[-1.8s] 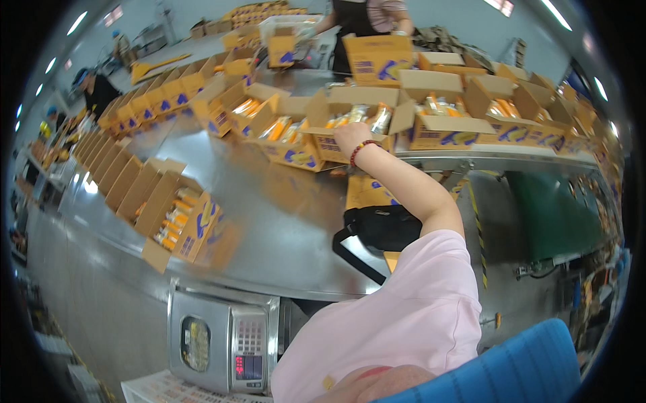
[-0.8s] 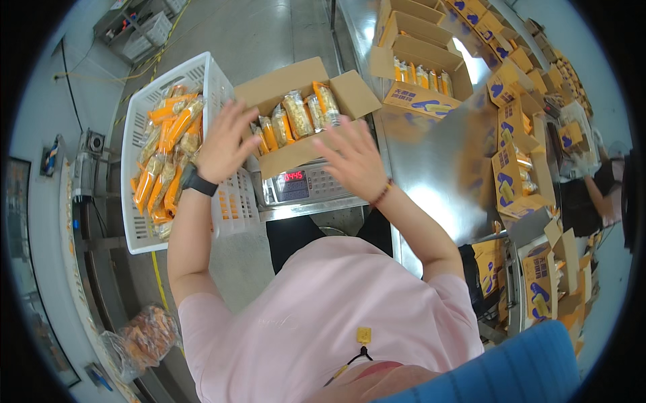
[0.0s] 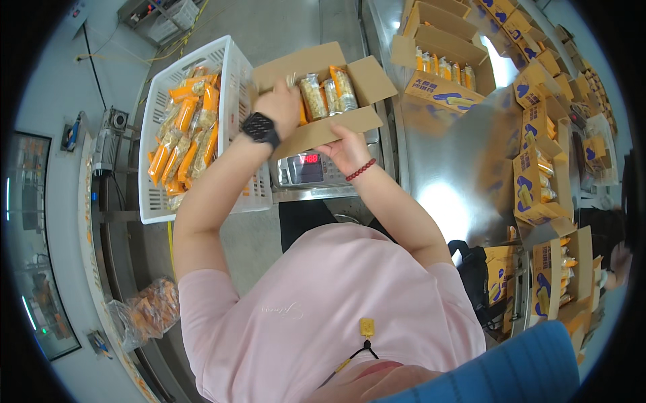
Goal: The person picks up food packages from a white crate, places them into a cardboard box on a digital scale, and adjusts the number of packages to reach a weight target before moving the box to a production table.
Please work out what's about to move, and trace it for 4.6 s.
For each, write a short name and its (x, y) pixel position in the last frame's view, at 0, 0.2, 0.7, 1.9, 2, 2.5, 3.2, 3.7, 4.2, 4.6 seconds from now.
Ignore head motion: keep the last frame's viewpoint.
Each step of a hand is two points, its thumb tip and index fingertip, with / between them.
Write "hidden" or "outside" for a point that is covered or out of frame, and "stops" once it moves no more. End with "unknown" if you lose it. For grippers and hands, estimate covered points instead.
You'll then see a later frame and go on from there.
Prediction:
open yellow cardboard box: (318, 99) (357, 106) (456, 85) (448, 32) stops
open yellow cardboard box: (560, 272) (560, 272) (560, 272) (307, 94) (304, 93) (314, 97) (450, 134) (449, 78) (462, 83) (443, 76)
open yellow cardboard box: hidden hidden hidden (559, 295) (559, 295) (559, 295) (559, 295) (559, 295) (569, 242) (504, 117)
left hand: (289, 107)/(285, 95) (336, 98)/(329, 66) (234, 104)/(230, 80) (213, 115)/(207, 104) (214, 115)/(209, 104) (201, 96)/(198, 84) (225, 112)/(217, 82) (163, 102)/(154, 93) (443, 99)/(459, 90) (226, 78)/(230, 54)
right hand: (332, 125)/(326, 120) (376, 142)/(373, 128) (433, 92)/(431, 89) (338, 127)/(324, 107) (348, 135)/(342, 103) (363, 116)/(366, 117) (446, 171)/(443, 163) (512, 157)/(525, 145) (568, 271)/(567, 266) (529, 186)/(524, 142)

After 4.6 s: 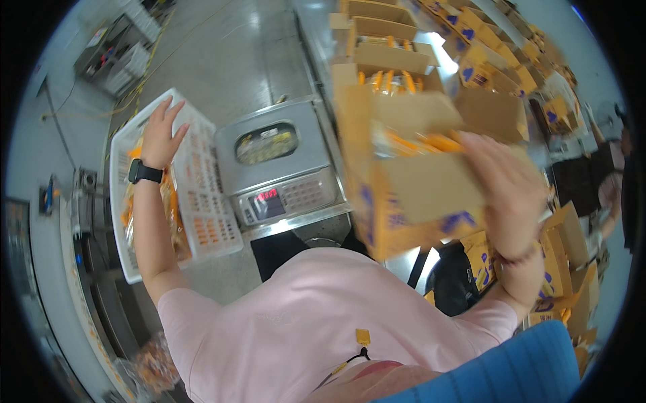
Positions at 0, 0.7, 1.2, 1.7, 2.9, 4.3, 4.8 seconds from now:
open yellow cardboard box: (389, 81) (389, 81) (389, 81) (411, 82) (405, 44) stops
open yellow cardboard box: (424, 161) (279, 137) (281, 132) (408, 157) (284, 114) (420, 94) (411, 97)
open yellow cardboard box: hidden hidden hidden hidden (550, 251) (550, 251) (567, 292)
orange and clear snack packet: hidden hidden (153, 89) (421, 84) hidden hidden hidden
left hand: (187, 122)/(187, 97) (151, 189)/(145, 179) (154, 100)/(138, 70) (397, 91)/(423, 94) (292, 121)/(272, 112) (148, 169)/(132, 159) (148, 170)/(134, 158)
right hand: (486, 182)/(474, 144) (348, 180)/(375, 154) (307, 155)/(301, 149) (414, 199)/(412, 189) (277, 157)/(274, 151) (446, 122)/(452, 115) (582, 305)/(581, 302)

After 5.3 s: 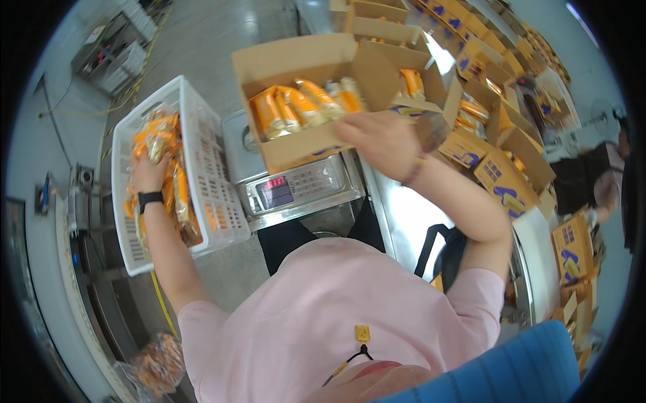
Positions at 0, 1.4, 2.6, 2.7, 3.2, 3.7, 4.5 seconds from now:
open yellow cardboard box: (308, 104) (318, 132) (386, 65) stops
open yellow cardboard box: hidden hidden (569, 277) (568, 280) (443, 148) (262, 128) (278, 121)
orange and clear snack packet: hidden hidden (224, 132) (226, 128) (200, 117) (156, 137) hidden
left hand: (166, 156)/(145, 147) (329, 137)/(346, 129) (217, 143)/(227, 115) (218, 140)/(227, 112) (203, 126)/(192, 104) (161, 142)/(141, 130) (284, 117)/(297, 102)
right hand: (355, 143)/(344, 132) (349, 177)/(345, 164) (545, 236)/(574, 220) (557, 274)/(567, 265) (480, 197)/(476, 171) (292, 184)/(278, 169) (295, 155)/(291, 142)

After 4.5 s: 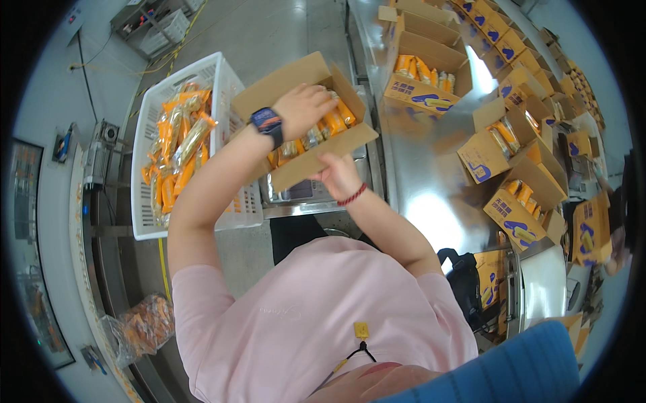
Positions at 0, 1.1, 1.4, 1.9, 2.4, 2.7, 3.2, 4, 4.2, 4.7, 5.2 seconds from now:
open yellow cardboard box: (308, 121) (433, 67) stops
open yellow cardboard box: (500, 141) (456, 170) (439, 180) (431, 150) (311, 120) (300, 123) (315, 120) (436, 112) stops
open yellow cardboard box: hidden hidden hidden hidden hidden hidden hidden (564, 338) (564, 338) (541, 354) (297, 110)
orange and clear snack packet: hidden (286, 107) (247, 126) (255, 116) (247, 107) (234, 111) (301, 132) hidden hidden hidden hidden
orange and clear snack packet: hidden hidden hidden hidden hidden hidden hidden hidden hidden (411, 73) (140, 99)
left hand: (315, 114)/(330, 100) (277, 120)/(275, 108) (248, 136)/(248, 114) (254, 127)/(253, 105) (251, 120)/(243, 97) (240, 122)/(230, 98) (283, 138)/(302, 124) (405, 112)/(412, 114) (408, 111)/(410, 111) (390, 85)/(414, 72) (153, 109)/(145, 88)
right hand: (321, 154)/(319, 140) (493, 152)/(498, 139) (435, 227)/(432, 176) (447, 171)/(438, 156) (323, 158)/(305, 144) (368, 160)/(392, 131) (332, 141)/(327, 135) (535, 233)/(565, 231) (547, 330)/(574, 325) (564, 378)/(574, 365) (328, 145)/(320, 139)

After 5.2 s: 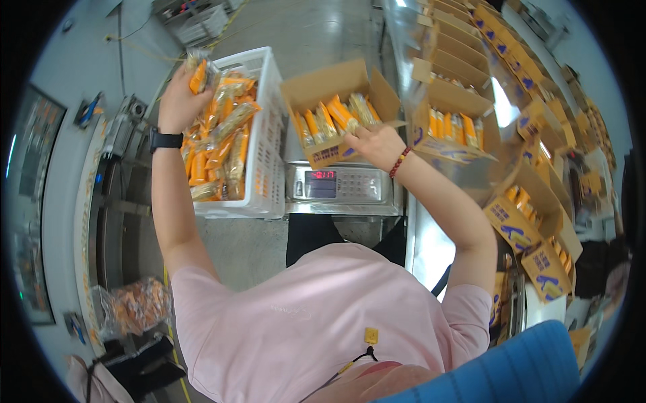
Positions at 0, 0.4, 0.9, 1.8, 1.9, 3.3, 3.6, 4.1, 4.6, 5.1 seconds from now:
open yellow cardboard box: (338, 113) (338, 121) (339, 117) (446, 105) (452, 101) (458, 84) stops
open yellow cardboard box: (520, 207) (520, 207) (520, 207) (520, 207) (520, 207) (520, 207) (520, 207) (383, 127) (448, 115) (458, 117)
open yellow cardboard box: hidden hidden hidden hidden hidden (566, 310) (566, 310) (566, 310) (566, 310) (566, 297)
orange and clear snack packet: (199, 74) (192, 119) (198, 113) (190, 120) (190, 119) hidden hidden hidden hidden hidden
orange and clear snack packet: hidden hidden hidden hidden hidden hidden hidden hidden (376, 146) (276, 99)
left hand: (211, 85)/(206, 65) (203, 121)/(182, 108) (208, 114)/(195, 106) (198, 119)/(188, 111) (198, 121)/(187, 112) (180, 121)/(176, 126) (171, 113)/(168, 116) (378, 124)/(383, 121) (355, 141)/(385, 131) (269, 107)/(278, 85)
right hand: (367, 143)/(361, 138) (395, 185)/(415, 164) (360, 124)/(351, 124) (438, 118)/(437, 115) (443, 118)/(444, 115) (409, 165)/(432, 146) (393, 138)/(392, 141) (404, 160)/(403, 148) (462, 136)/(464, 134) (569, 305)/(570, 298)

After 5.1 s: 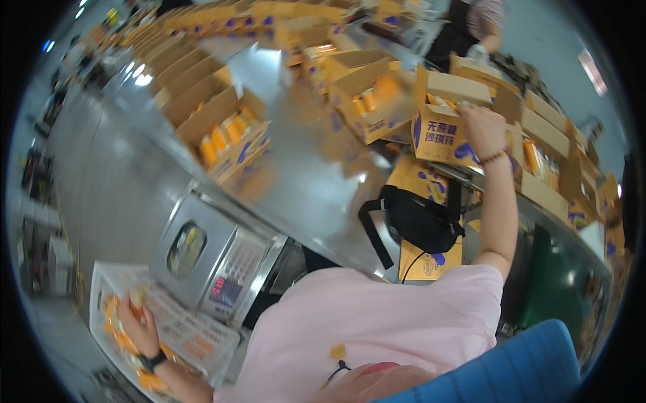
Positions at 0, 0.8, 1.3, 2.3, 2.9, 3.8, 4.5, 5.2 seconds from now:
open yellow cardboard box: (454, 119) (172, 255) (172, 255) (225, 211) (228, 141) (216, 134) stops
open yellow cardboard box: (543, 161) (543, 161) (543, 161) (543, 161) (543, 161) (405, 152) (162, 257) (166, 251)
orange and clear snack packet: (136, 302) (96, 333) hidden hidden hidden hidden hidden hidden
orange and clear snack packet: hidden hidden hidden hidden (144, 286) (108, 312) hidden hidden
left hand: (140, 310)/(126, 294) (109, 321)/(91, 327) (99, 311)/(93, 316) (227, 232)/(234, 209) (156, 292)/(134, 279) (133, 321)/(109, 314) (132, 336)/(124, 332) (124, 279)/(113, 265)
right hand: (465, 117)/(460, 111) (226, 265)/(201, 265) (259, 244)/(238, 223) (262, 234)/(255, 226) (229, 161)/(227, 160) (458, 120)/(438, 94) (219, 256)/(192, 244) (189, 253)/(184, 253)

